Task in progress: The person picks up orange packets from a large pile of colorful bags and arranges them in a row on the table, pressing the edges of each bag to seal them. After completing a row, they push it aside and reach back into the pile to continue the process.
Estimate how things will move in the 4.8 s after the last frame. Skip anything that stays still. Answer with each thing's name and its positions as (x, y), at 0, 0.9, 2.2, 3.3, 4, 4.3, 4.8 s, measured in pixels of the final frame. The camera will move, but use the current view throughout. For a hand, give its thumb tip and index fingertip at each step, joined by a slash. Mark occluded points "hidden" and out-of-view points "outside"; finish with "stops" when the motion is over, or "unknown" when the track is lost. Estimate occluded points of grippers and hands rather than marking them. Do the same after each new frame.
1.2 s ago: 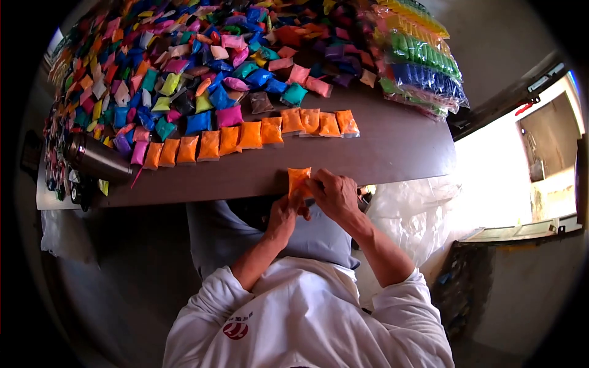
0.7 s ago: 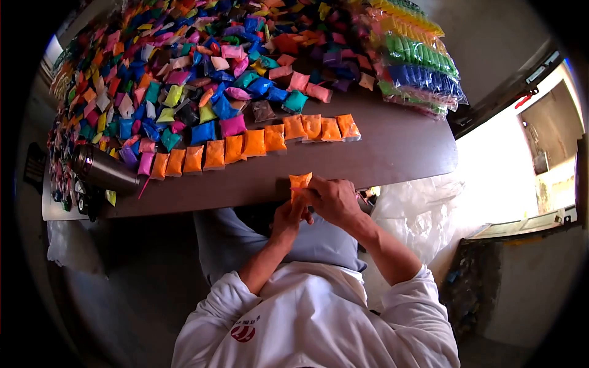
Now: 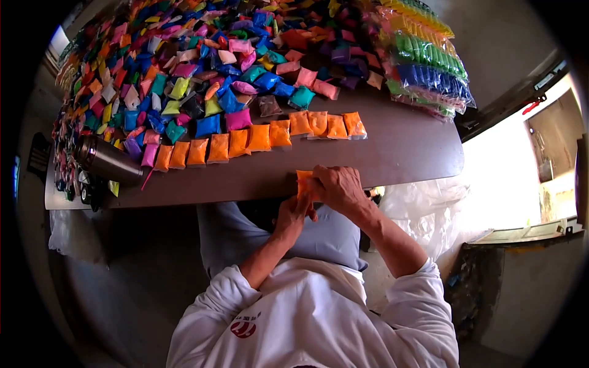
orange packet: (306, 184) (303, 184) (308, 180) (320, 190) (377, 124) (373, 125) (372, 126)
thin pink plastic tool: hidden hidden (297, 185) (413, 137) stops
left hand: (309, 191)/(314, 204) (308, 187)/(314, 205) (312, 191)/(313, 208) (320, 200)/(323, 217) (265, 187)/(268, 206) (253, 164)/(253, 180) (267, 168)/(258, 176)
right hand: (310, 179)/(323, 180) (308, 170)/(318, 173) (307, 184)/(316, 186) (361, 169)/(357, 171) (379, 119)/(381, 119) (374, 124)/(379, 119) (356, 117)/(363, 113)

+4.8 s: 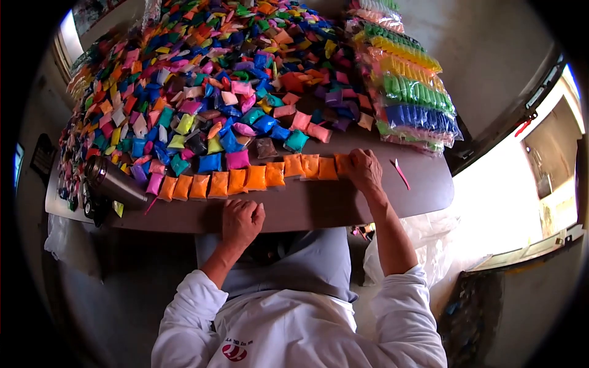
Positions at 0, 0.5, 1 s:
right hand: (346, 159)/(352, 155) (310, 160)/(312, 154) (271, 167)/(272, 162)

